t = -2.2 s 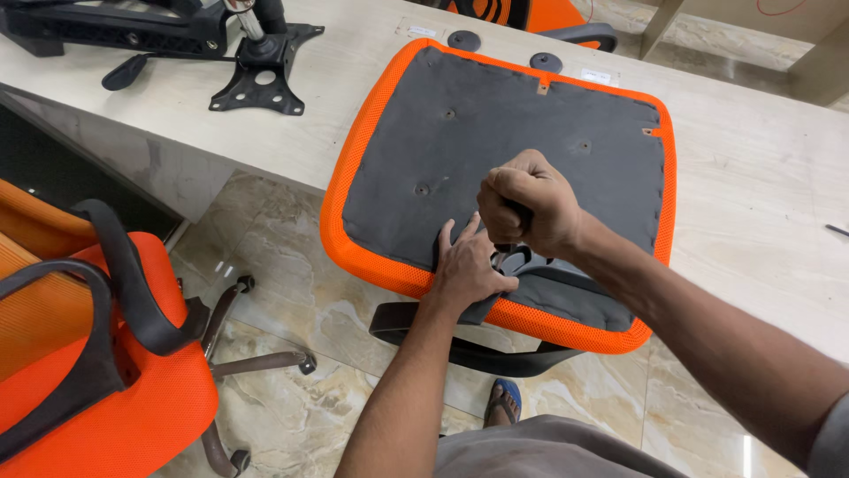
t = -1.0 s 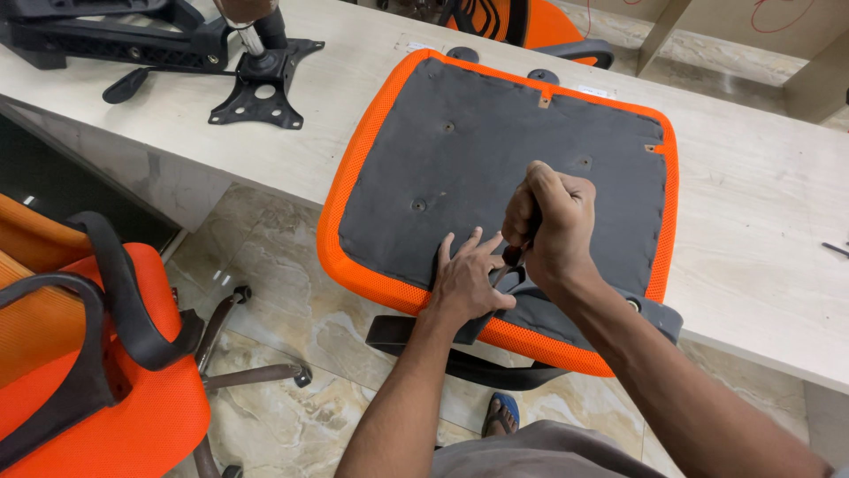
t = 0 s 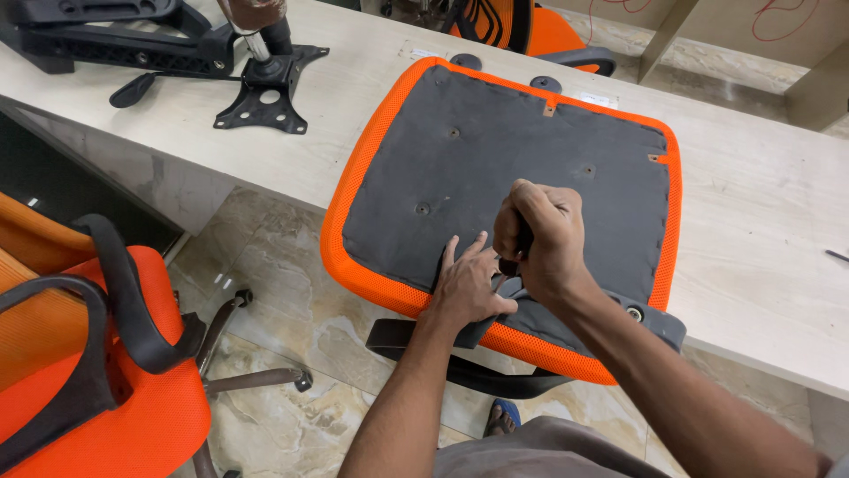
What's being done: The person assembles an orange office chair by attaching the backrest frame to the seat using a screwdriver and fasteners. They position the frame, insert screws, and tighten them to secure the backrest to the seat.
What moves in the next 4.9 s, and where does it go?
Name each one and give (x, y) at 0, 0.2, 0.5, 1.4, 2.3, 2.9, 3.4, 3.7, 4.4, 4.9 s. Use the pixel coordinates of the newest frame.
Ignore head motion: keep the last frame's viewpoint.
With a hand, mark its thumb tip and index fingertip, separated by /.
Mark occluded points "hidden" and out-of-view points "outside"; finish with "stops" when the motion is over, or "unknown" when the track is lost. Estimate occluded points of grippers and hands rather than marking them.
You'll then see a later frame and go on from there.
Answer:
black-handled screwdriver: (519, 243) (521, 254) (517, 253) (519, 255) (541, 212) (529, 223) (507, 241) (506, 238) (529, 234) (588, 239)
left hand: (511, 310)/(507, 278) (511, 306)/(504, 251) (511, 302)/(505, 247) (512, 301)/(503, 262) (514, 289)/(499, 240) (515, 296)/(499, 244) (511, 295)/(500, 252) (512, 289)/(500, 246) (516, 288)/(507, 245) (537, 285)/(533, 245)
right hand: (519, 189)/(519, 227) (505, 210)/(526, 256) (488, 200)/(512, 251) (462, 212)/(513, 255) (560, 144)/(551, 176) (521, 151)/(540, 195) (509, 164)/(515, 210) (509, 155)/(515, 201) (543, 160)/(545, 199) (655, 170)/(650, 214)

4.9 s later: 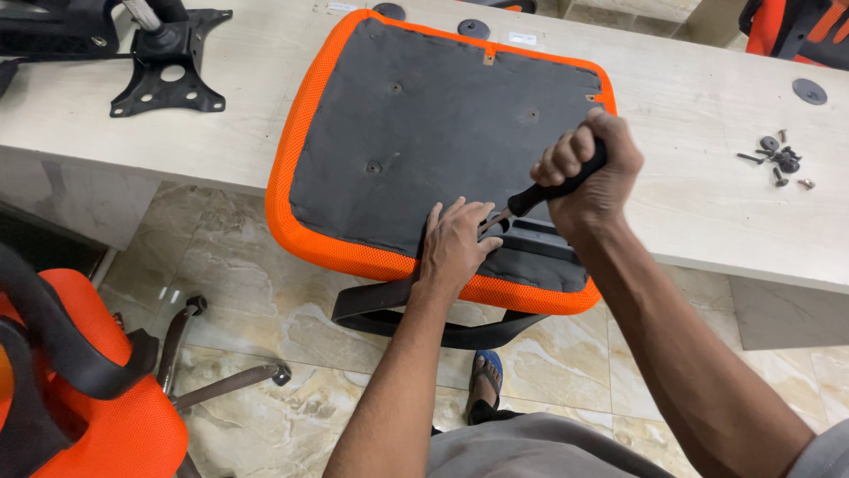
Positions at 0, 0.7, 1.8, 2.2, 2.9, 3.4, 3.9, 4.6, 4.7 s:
black-handled screwdriver: (541, 190) (612, 163) (633, 169) (634, 160) stops
orange seat with attached black armrest: (450, 162) (442, 152) (412, 183) (431, 180) (456, 155) (434, 149) (450, 134) (463, 126) (477, 120)
left hand: (498, 244)/(489, 205) (603, 252)/(582, 212) (594, 213)/(581, 165) (565, 164)/(565, 158) (444, 258)/(401, 312) (443, 238)/(419, 283) (423, 220)/(397, 263) (419, 218)/(390, 239) (416, 211)/(406, 218)
right hand: (597, 111)/(597, 156) (668, 182)/(633, 178) (612, 199)/(626, 184) (593, 154)/(594, 162) (584, 139)/(585, 155) (569, 121)/(565, 142) (579, 128)/(584, 148) (571, 138)/(576, 120) (545, 135)/(536, 132)

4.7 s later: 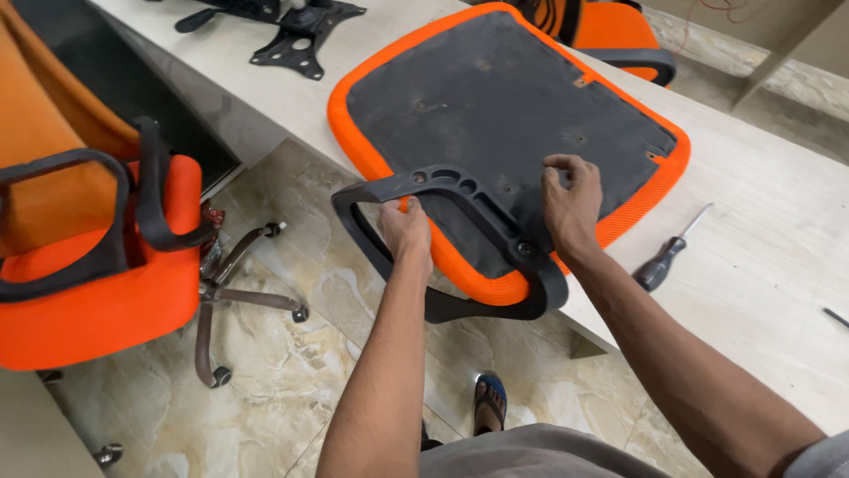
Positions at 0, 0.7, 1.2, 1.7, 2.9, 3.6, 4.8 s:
orange seat with attached black armrest: (509, 143) (322, 33) stops
loose black loop armrest: (61, 223) (61, 223) (61, 223) (71, 208) (45, 61) outside outside
left hand: (414, 198)/(410, 203) (87, 245)/(97, 235) outside outside (159, 54)/(150, 36) (98, 12)/(68, 29) outside
right hand: (551, 170)/(548, 166) (120, 224)/(129, 225) (115, 170)/(130, 141) (106, 161)/(113, 156) (213, 125)/(212, 109) (220, 71)/(232, 56) outside

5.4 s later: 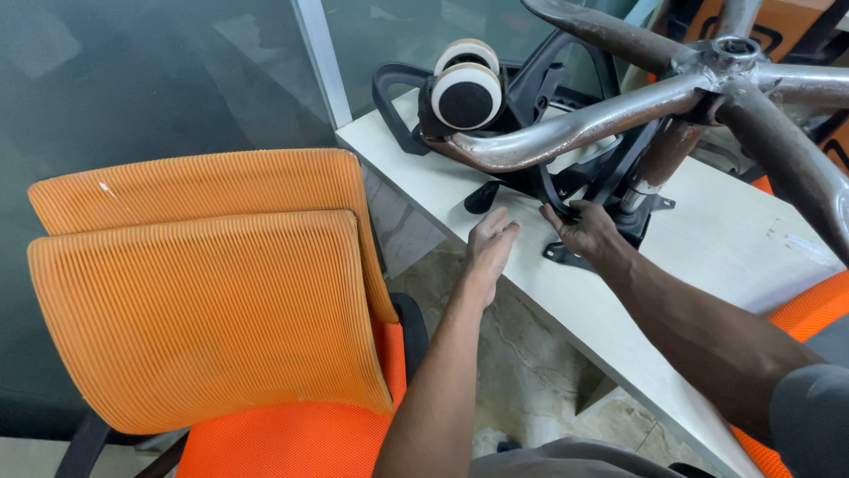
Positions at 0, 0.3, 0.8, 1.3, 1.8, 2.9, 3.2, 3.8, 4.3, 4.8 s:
orange mesh backrest with black frame: (212, 316) (212, 316) (252, 288) (191, 342) (76, 443) hidden hidden outside hidden hidden
left hand: (516, 226)/(503, 209) (492, 232)/(483, 220) (422, 283)/(418, 267) (375, 347)/(296, 329) outside unknown
right hand: (574, 203)/(556, 208) (574, 207)/(559, 212) (389, 251)/(388, 250) (331, 342)/(325, 330) outside outside outside outside outside outside

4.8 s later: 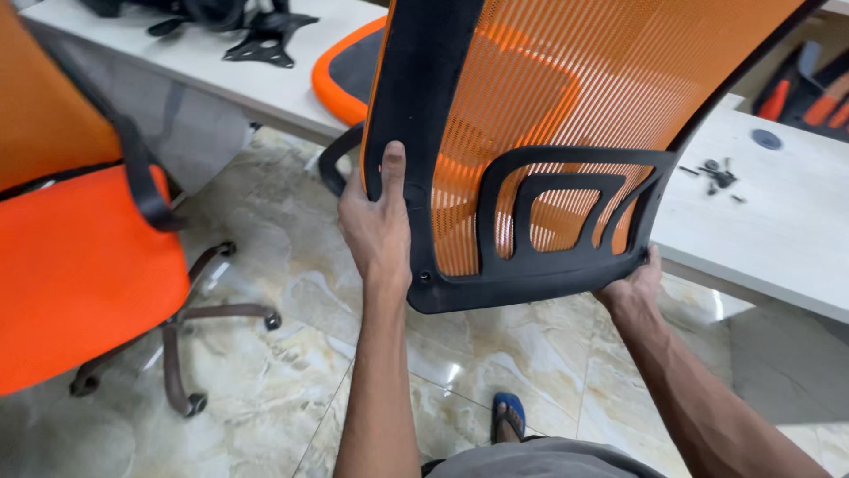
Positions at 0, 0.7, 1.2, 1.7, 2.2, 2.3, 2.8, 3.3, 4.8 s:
orange seat with attached black armrest: (378, 73) (378, 73) (378, 73) (378, 73) (378, 73) (378, 73) (378, 73) (378, 73) (484, 39)
orange mesh backrest with black frame: (550, 126) outside outside outside outside outside outside outside hidden
left hand: (397, 145)/(385, 166) (781, 121)/(720, 154) (839, 168)/(807, 208) (836, 197)/(797, 237) (834, 205)/(799, 238) (834, 207)/(797, 239) (832, 218)/(800, 245) (773, 180)/(770, 188) (416, 147)/(405, 178)
right hand: (652, 248)/(619, 223) outside outside outside outside outside outside outside (531, 81)/(549, 90)

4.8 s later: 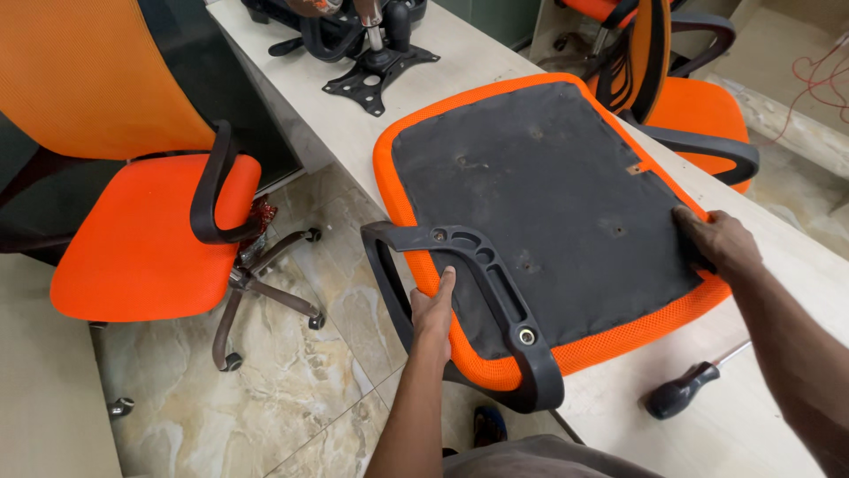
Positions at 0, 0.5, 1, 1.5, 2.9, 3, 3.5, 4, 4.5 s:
orange seat with attached black armrest: (544, 223) (549, 227) (501, 238) (375, 239) (230, 215) (227, 215) (240, 219) (236, 211) (155, 200)
left hand: (450, 268)/(432, 289) (430, 255)/(416, 273) (371, 246)/(357, 274) (204, 269)/(184, 274) (18, 185)/(10, 215) (21, 185)/(11, 214) (27, 198)/(31, 221) (21, 196)/(33, 218) outside
right hand: (674, 211)/(702, 225) (663, 199)/(665, 220) (628, 226)/(629, 252) (489, 221)/(498, 237) (267, 195)/(296, 232) (260, 198)/(290, 236) (259, 199)/(290, 237) (267, 200)/(295, 232) (199, 181)/(222, 204)

